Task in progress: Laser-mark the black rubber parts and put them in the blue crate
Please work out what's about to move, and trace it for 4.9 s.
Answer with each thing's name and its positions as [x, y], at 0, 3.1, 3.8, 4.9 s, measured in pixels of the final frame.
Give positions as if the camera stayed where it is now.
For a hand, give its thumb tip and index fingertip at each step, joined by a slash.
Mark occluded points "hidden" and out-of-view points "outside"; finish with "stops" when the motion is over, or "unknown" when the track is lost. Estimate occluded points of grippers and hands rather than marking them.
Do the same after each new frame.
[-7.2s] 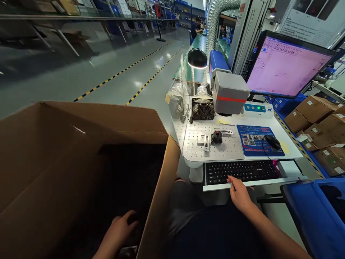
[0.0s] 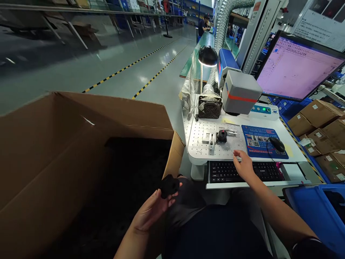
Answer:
black rubber part: [169, 186] [225, 194] [227, 155] [219, 137]
left hand: [161, 188]/[174, 183] [217, 186]/[233, 204] [160, 167]/[161, 169] [148, 157]/[146, 152]

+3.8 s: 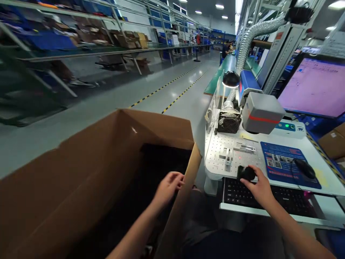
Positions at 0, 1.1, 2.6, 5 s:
black rubber part: [246, 173] [238, 152] [242, 152] outside
left hand: [183, 176]/[183, 178] [173, 163]/[172, 159] [166, 207]/[159, 208] unknown
right hand: [243, 180]/[247, 168] [238, 157]/[244, 148] [260, 213]/[252, 197] outside

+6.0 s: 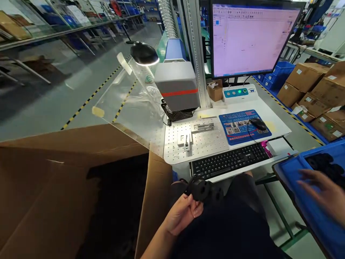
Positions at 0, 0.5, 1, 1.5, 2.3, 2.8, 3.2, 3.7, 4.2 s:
black rubber part: [215, 194] [179, 207] [192, 140] [192, 137] stops
black rubber part: [198, 189] [163, 204] [139, 201] [139, 200] [139, 199] [138, 199] [141, 198] [146, 195] [146, 195]
left hand: [193, 197]/[193, 212] [155, 214]/[163, 213] [134, 206]/[146, 195] [135, 204]/[145, 194] [134, 203]/[145, 192] [134, 204]/[144, 194] [137, 202]/[148, 193] [141, 200]/[153, 190] [140, 200]/[150, 191]
right hand: [288, 187]/[285, 173] [190, 216]/[175, 197] [190, 139]/[197, 135] [197, 141]/[202, 134] [197, 141]/[201, 139] [197, 140]/[200, 140] [211, 155]/[210, 150] [221, 177]/[215, 171] [214, 159]/[212, 156]

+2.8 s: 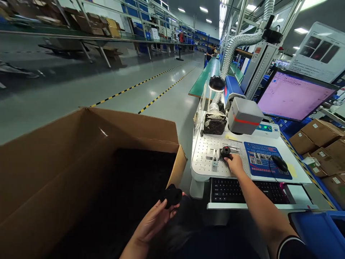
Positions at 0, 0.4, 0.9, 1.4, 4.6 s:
black rubber part: [171, 196] [174, 195] [176, 195] [176, 194] [218, 220]
left hand: [168, 199]/[177, 193] [171, 198]/[179, 193] [173, 198]/[181, 192] [172, 197]/[180, 192] [209, 214]/[220, 224]
right hand: [226, 158]/[227, 158] [242, 176]/[240, 172] [244, 202]/[239, 195] [244, 182]/[241, 177] [236, 243]/[231, 210]

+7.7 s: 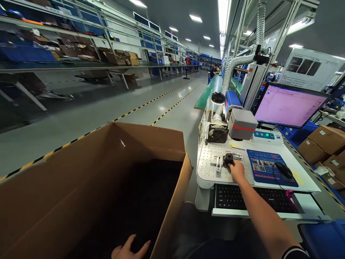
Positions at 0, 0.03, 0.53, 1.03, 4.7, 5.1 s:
right hand: [231, 164]/[230, 164] [231, 165]/[230, 164] [233, 165]/[234, 163] [246, 208]/[241, 203] [275, 250]/[264, 224] [237, 245]/[222, 226]

